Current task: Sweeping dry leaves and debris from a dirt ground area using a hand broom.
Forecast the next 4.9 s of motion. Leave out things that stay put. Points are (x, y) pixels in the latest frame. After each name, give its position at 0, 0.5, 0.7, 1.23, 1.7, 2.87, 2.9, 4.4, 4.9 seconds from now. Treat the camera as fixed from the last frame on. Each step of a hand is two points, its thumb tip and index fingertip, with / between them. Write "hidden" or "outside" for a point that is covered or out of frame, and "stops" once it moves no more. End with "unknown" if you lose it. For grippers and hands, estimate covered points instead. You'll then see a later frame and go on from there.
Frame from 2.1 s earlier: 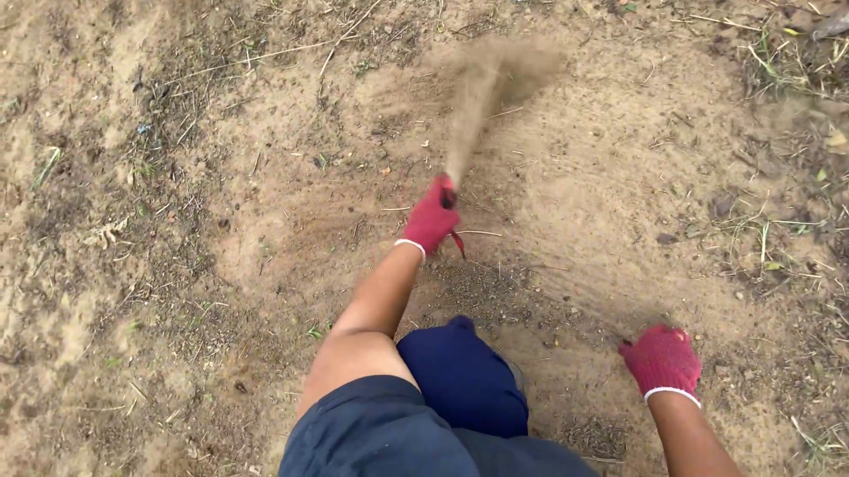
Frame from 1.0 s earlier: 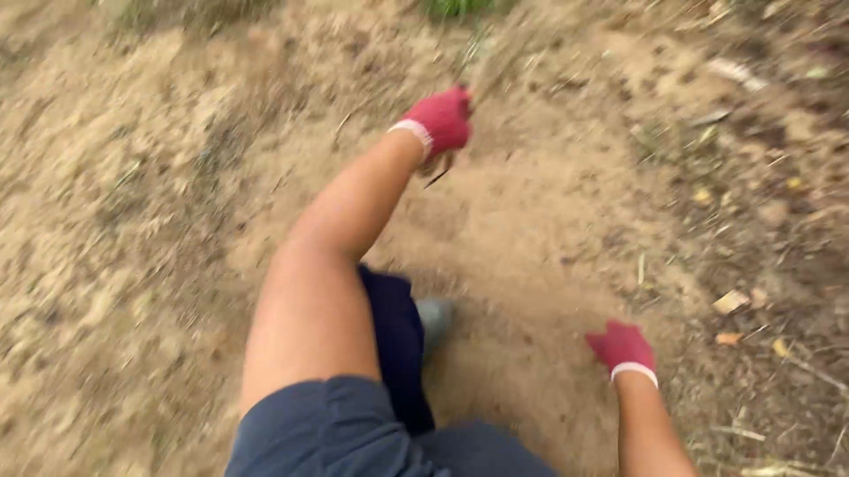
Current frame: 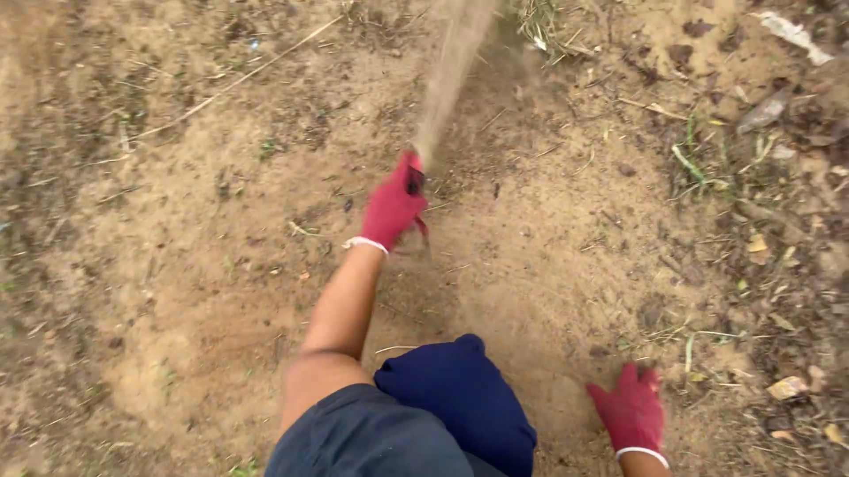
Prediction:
straw hand broom: (438, 106) (486, 94) (348, 82) (636, 139) (708, 237) outside outside outside outside
left hand: (422, 202)/(403, 151) (457, 174)/(458, 131) (390, 143)/(377, 124) (576, 201)/(582, 157) (644, 281)/(655, 251) outside outside outside outside
right hand: (589, 386)/(630, 366) (588, 391)/(630, 376) (582, 383)/(625, 370) (579, 382)/(623, 362) (643, 423)/(659, 399) outside outside outside outside

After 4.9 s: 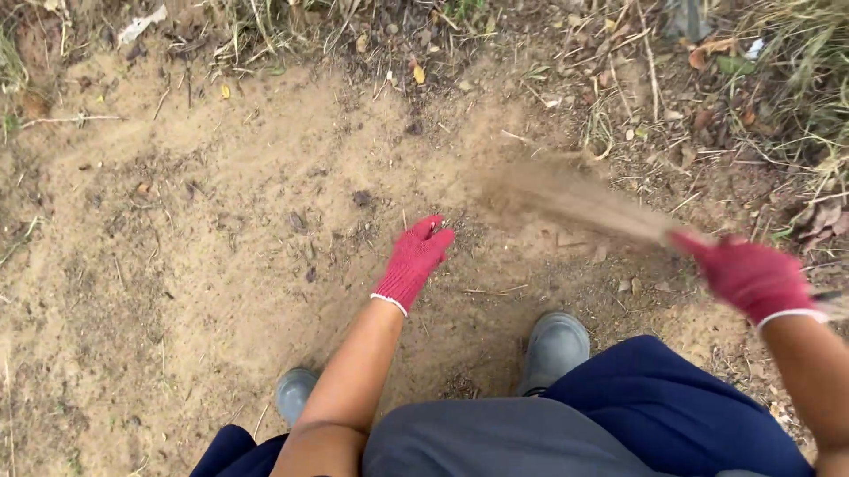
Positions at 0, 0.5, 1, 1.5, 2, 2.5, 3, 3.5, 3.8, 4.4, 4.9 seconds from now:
straw hand broom: (630, 221) (740, 68) outside outside (459, 120) (449, 131) (297, 131) (229, 43) (183, 122) (245, 43) (188, 19)
left hand: (451, 232)/(439, 219) (460, 237)/(450, 224) (446, 245)/(436, 232) (466, 234)/(455, 219) (484, 227)/(434, 178) (469, 217)/(429, 164) (350, 190)/(323, 165) (239, 131)/(223, 74) (228, 175)/(218, 159) (246, 130)/(241, 91) (190, 104)/(178, 55)
right hand: (709, 247)/(703, 235) (764, 116)/(771, 114) (755, 42)/outside outside (526, 185)/(513, 164) (544, 43)/(544, 46) (549, 81)/(545, 88) (494, 138)/(499, 124) (433, 148)/(437, 130) (359, 204)/(357, 168) (369, 168)/(375, 150)

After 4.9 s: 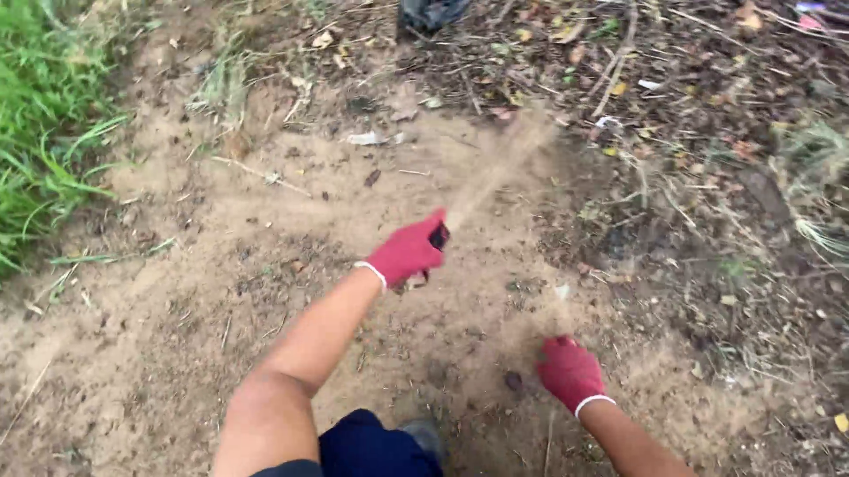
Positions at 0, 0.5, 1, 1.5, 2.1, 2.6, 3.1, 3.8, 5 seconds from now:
straw hand broom: (475, 196) (670, 217) (643, 230) (616, 256) (649, 306) outside outside outside outside
left hand: (439, 259)/(440, 209) (610, 295)/(620, 244) (601, 309)/(610, 251) (595, 338)/(580, 279) (697, 441)/(668, 360) (660, 442)/(641, 400) (661, 430)/(643, 387) (643, 415)/(627, 379) (603, 387)/(583, 365)
right hand: (543, 364)/(548, 345) (550, 373)/(560, 343) (550, 376)/(560, 344) (580, 338)/(585, 336) (665, 366)/(665, 313) outside outside outside outside

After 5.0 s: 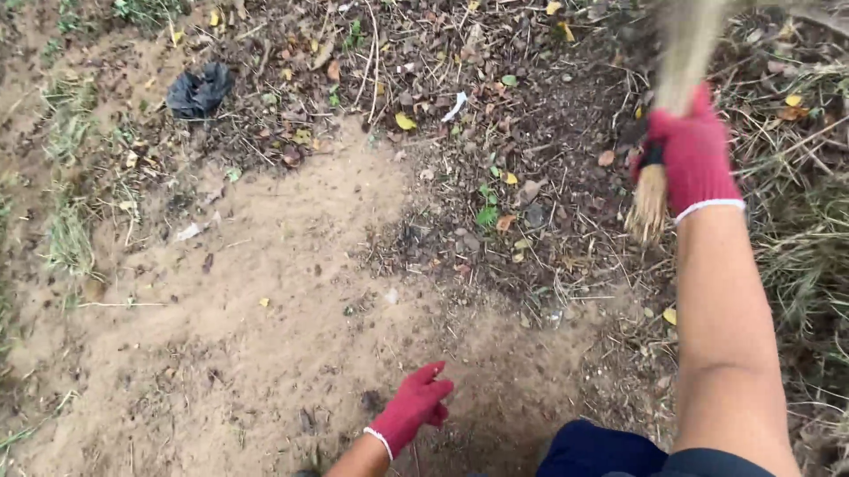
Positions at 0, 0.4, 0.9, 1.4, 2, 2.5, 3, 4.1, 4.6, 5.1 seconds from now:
straw hand broom: (674, 99) (671, 112) (666, 210) (600, 273) (511, 278) (423, 274) (438, 260) (454, 304) (370, 285) (328, 243)
left hand: (449, 385)/(441, 363) (466, 372)/(459, 346) (460, 377)/(458, 353) (469, 380)/(469, 356) (538, 372)/(507, 292) (372, 312)/(382, 276) (396, 300)/(381, 296) (396, 309)/(408, 275) (330, 304)/(333, 265) (328, 299)/(300, 263)
right hand: (649, 111)/(666, 84) (648, 138)/(665, 104) (653, 243)/(658, 223) (614, 337)/(630, 289) (517, 308)/(513, 298) (625, 331)/(625, 345) (616, 322)/(616, 314) (600, 323)/(607, 318) (498, 298)/(497, 288) (456, 287)/(450, 277)

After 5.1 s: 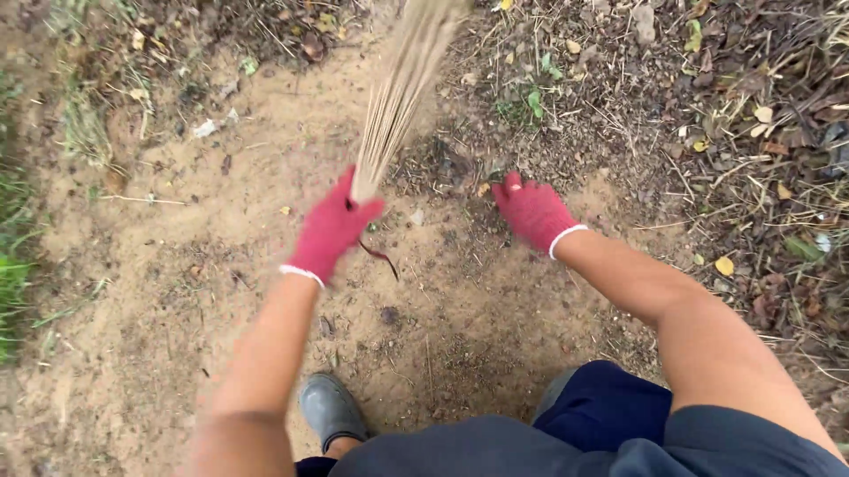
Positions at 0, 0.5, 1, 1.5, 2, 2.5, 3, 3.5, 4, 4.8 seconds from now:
straw hand broom: (381, 139) (435, 145) (448, 146) (435, 105) (367, 62) (441, 22) (407, 14) outside outside outside
left hand: (380, 204)/(348, 162) (459, 207)/(433, 167) (470, 195)/(456, 167) (456, 146)/(443, 128) (359, 112)/(354, 77) (431, 72)/(432, 51) (394, 78)/(393, 42) (521, 18)/outside (621, 20)/outside outside
right hand: (514, 204)/(508, 193) (526, 164)/(515, 151) (558, 143)/(556, 134) (527, 116)/(520, 108) (530, 104)/(532, 101) (586, 104)/(599, 108) outside (646, 48)/(648, 48) (643, 55)/(646, 44) (631, 87)/(647, 53)

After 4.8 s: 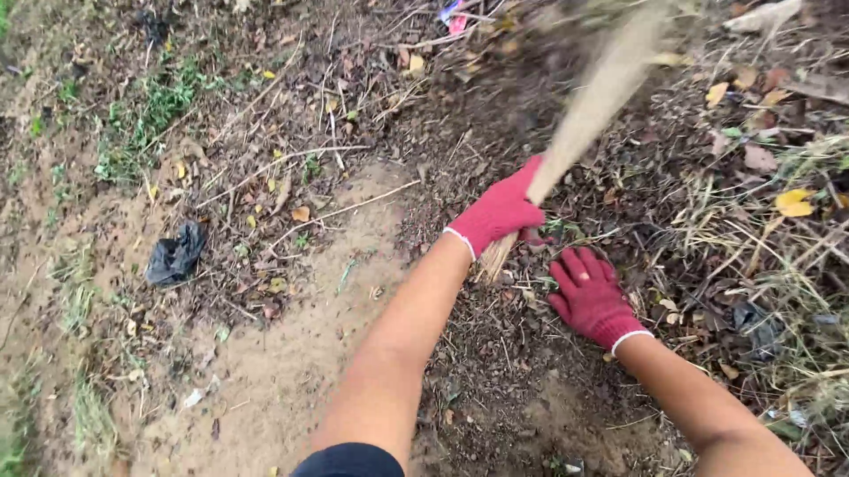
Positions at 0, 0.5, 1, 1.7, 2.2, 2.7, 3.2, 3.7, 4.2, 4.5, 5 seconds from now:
straw hand broom: (564, 148) (536, 157) (523, 196) (529, 256) (510, 298) (447, 305) (380, 327) (402, 333) (424, 351) (407, 247) (397, 206)
left hand: (527, 218)/(517, 162) (541, 201)/(522, 150) (539, 240)/(511, 193) (503, 346)/(481, 284) (491, 387)/(477, 307) (421, 395)/(413, 319) (344, 343)/(345, 313) (382, 352)/(368, 326) (392, 376)/(373, 348) (394, 275)/(368, 277) (388, 250)/(369, 259)
right hand: (553, 301)/(555, 267) (557, 303)/(563, 267) (555, 303)/(561, 267) (598, 272)/(609, 244) (576, 276)/(589, 259) (581, 294)/(594, 281) (612, 301)/(628, 291) (610, 304)/(621, 293) (607, 318)/(612, 299) (597, 324)/(610, 313) (595, 311)/(602, 288)

